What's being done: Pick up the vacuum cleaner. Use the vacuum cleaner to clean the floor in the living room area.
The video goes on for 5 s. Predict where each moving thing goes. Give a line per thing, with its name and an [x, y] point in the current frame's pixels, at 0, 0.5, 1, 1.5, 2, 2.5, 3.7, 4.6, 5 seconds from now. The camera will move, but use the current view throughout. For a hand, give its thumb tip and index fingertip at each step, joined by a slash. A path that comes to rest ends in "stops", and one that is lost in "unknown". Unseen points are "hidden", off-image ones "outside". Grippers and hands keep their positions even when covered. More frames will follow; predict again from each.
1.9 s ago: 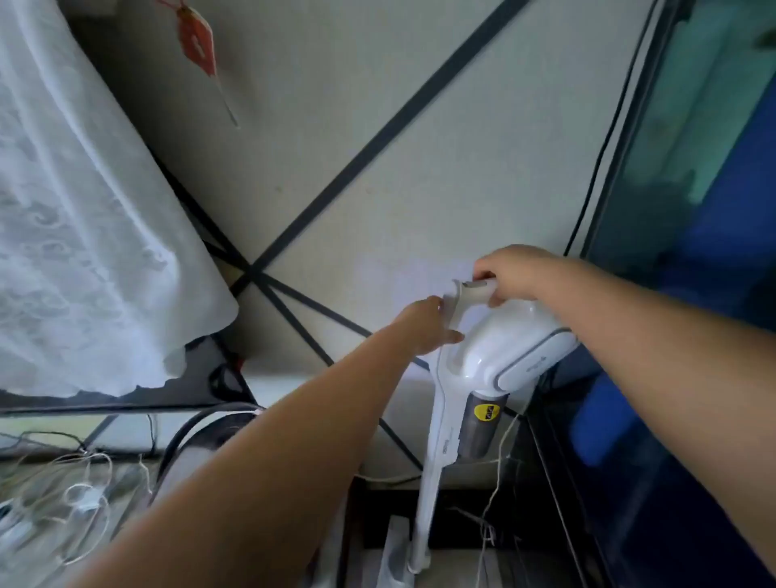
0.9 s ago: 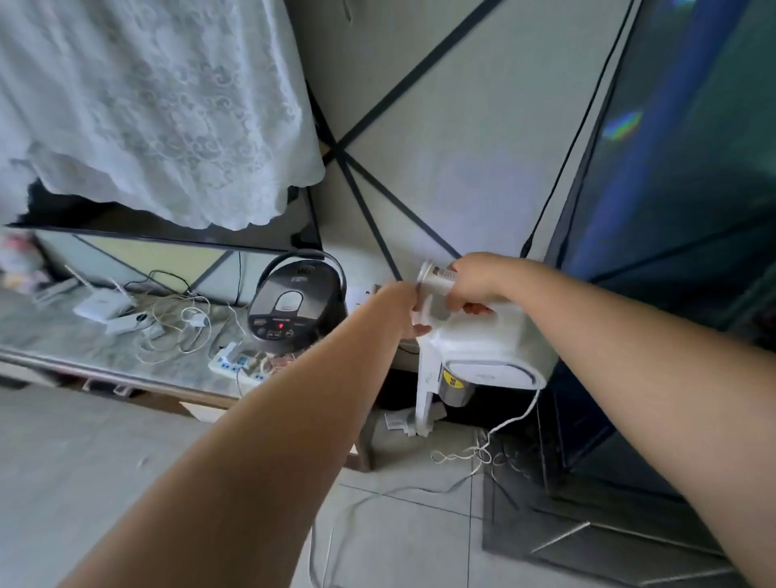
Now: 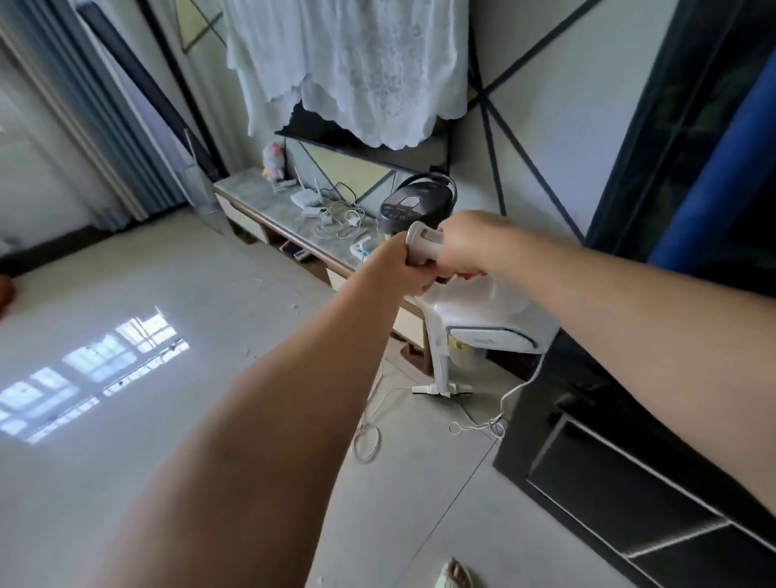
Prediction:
white corded stick vacuum cleaner: [470, 321] [419, 493] outside hidden hidden hidden hidden hidden hidden
left hand: [436, 250]/[432, 263] [363, 380]/[357, 380] outside unknown
right hand: [444, 267]/[448, 263] [380, 435]/[381, 410] outside unknown

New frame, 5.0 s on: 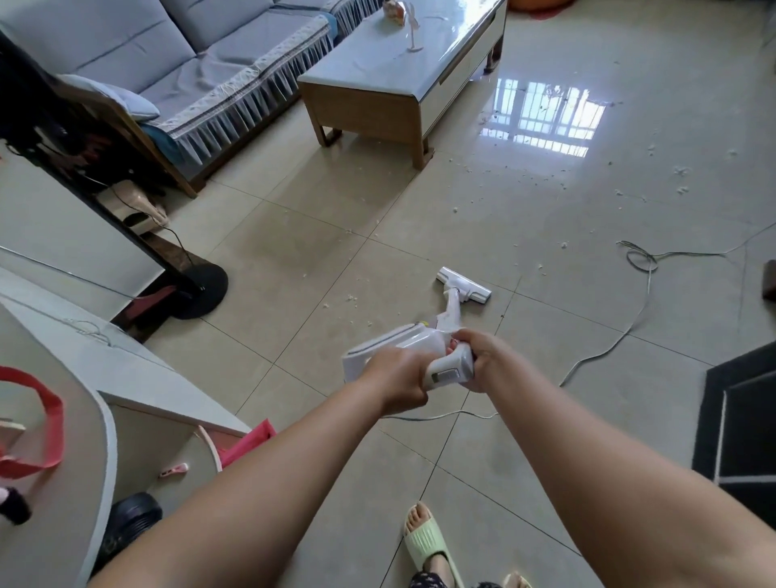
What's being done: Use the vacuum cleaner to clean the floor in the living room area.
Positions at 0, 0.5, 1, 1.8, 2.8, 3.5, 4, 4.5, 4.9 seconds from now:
white corded stick vacuum cleaner: [421, 342] [403, 297] [437, 252] [504, 200] [466, 232] [485, 245] [540, 217] [588, 196] [612, 188]
left hand: [420, 383]/[440, 369] [395, 323]/[411, 317] [436, 277]/[446, 270] [508, 223]/[517, 216] [473, 257]/[470, 253] [481, 276]/[486, 272] [540, 243]/[543, 239] [589, 221]/[594, 216] [617, 211]/[620, 205]
right hand: [445, 336]/[448, 342] [424, 301]/[425, 300] [459, 259]/[460, 257] [527, 205]/[531, 201] [487, 240]/[488, 237] [508, 257]/[514, 254] [561, 228]/[569, 224] [607, 208]/[615, 204] [628, 200]/[637, 195]

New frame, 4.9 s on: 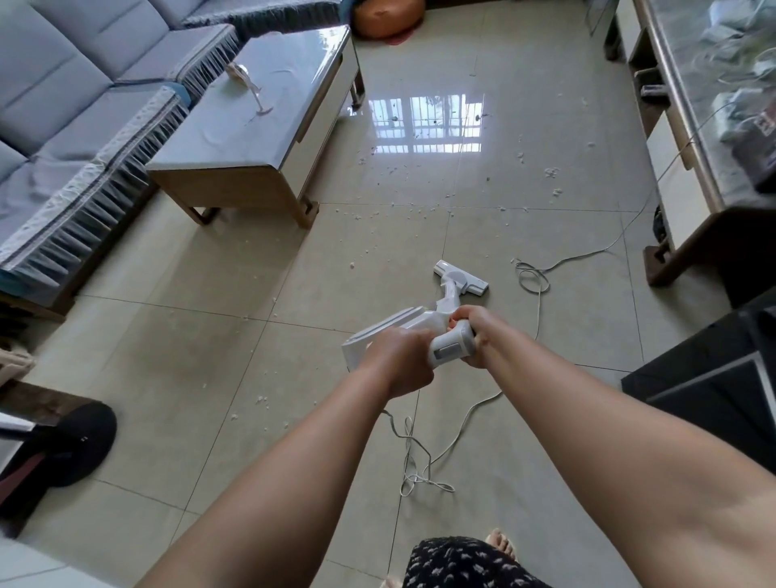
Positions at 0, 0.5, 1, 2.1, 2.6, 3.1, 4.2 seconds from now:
white corded stick vacuum cleaner: [422, 323] [434, 286] [423, 256] [476, 224] [511, 194] [509, 190] [514, 197]
left hand: [429, 357]/[433, 344] [438, 320]/[444, 310] [423, 286]/[430, 280] [476, 254]/[484, 246] [516, 220]/[524, 214] [512, 213]/[519, 209] [516, 221]/[525, 215]
right hand: [447, 324]/[451, 324] [460, 288]/[462, 287] [449, 262]/[452, 259] [500, 230]/[504, 227] [535, 197]/[539, 194] [531, 196]/[535, 191] [537, 201]/[540, 198]

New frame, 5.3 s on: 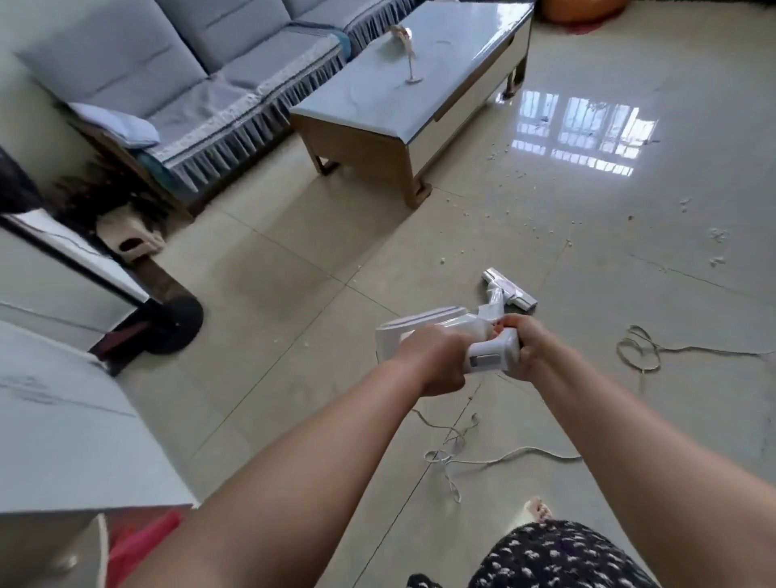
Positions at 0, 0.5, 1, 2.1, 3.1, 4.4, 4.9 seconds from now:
white corded stick vacuum cleaner: [461, 326] [305, 436] [334, 403] [413, 266] [349, 232] [431, 152] [458, 140]
left hand: [464, 359]/[488, 343] [303, 486]/[313, 481] [333, 443]/[340, 430] [412, 257]/[410, 243] [338, 222]/[335, 217] [424, 141]/[420, 139] [453, 130]/[450, 126]
right hand: [494, 325]/[497, 326] [346, 417]/[344, 423] [368, 388]/[368, 393] [425, 222]/[426, 225] [352, 183]/[350, 184] [424, 115]/[424, 112] [455, 104]/[455, 101]

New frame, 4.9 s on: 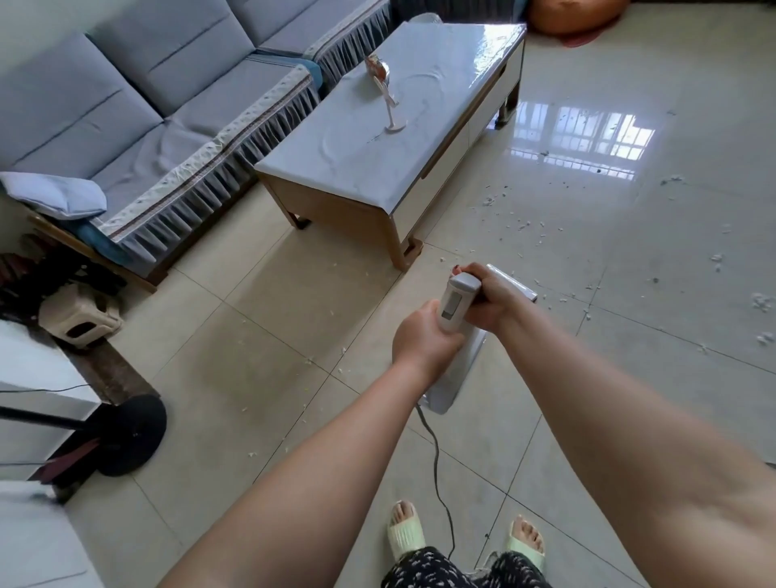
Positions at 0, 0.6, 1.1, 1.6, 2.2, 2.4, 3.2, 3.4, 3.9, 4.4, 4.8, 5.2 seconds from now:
white corded stick vacuum cleaner: [464, 339] [409, 306] [427, 274] [487, 237] [540, 208] [553, 199] [593, 173] [575, 179] [524, 211] [431, 280] [376, 329] [324, 353]
left hand: [456, 337]/[451, 326] [410, 324]/[410, 316] [431, 293]/[430, 285] [495, 258]/[492, 249] [550, 227]/[549, 218] [563, 219]/[562, 208] [609, 190]/[606, 182] [586, 200]/[586, 191] [531, 232]/[530, 224] [430, 304]/[432, 296] [372, 359]/[375, 349] [311, 382]/[322, 370]
right hand: [454, 269]/[456, 270] [426, 280]/[431, 281] [446, 254]/[451, 253] [505, 222]/[511, 219] [557, 195]/[564, 190] [570, 186]/[580, 180] [614, 156]/[618, 157] [601, 161]/[593, 171] [546, 196]/[557, 197] [458, 261]/[466, 263] [409, 309]/[412, 314] [366, 330]/[366, 339]

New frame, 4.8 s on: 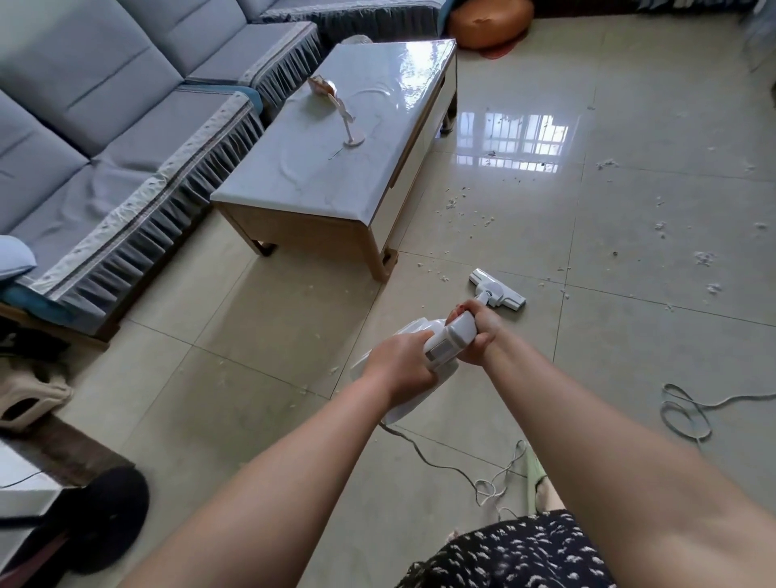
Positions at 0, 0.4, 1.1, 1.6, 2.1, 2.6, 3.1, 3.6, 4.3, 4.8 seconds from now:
white corded stick vacuum cleaner: [427, 332] [383, 366] [424, 334] [473, 291] [503, 265] [530, 249] [556, 229] [559, 227] [529, 203] [541, 194]
left hand: [437, 362]/[436, 352] [382, 399]/[388, 384] [424, 362]/[423, 353] [475, 316]/[475, 306] [511, 289]/[507, 277] [537, 272]/[533, 261] [563, 252]/[560, 241] [568, 249]/[562, 240] [541, 225]/[545, 213] [537, 216]/[545, 211]
right hand: [451, 307]/[459, 310] [416, 334]/[423, 343] [454, 311]/[463, 320] [498, 274]/[510, 278] [527, 253]/[540, 255] [551, 237]/[562, 240] [576, 219]/[586, 221] [581, 218]/[591, 220] [552, 193]/[547, 197] [559, 204]/[565, 197]

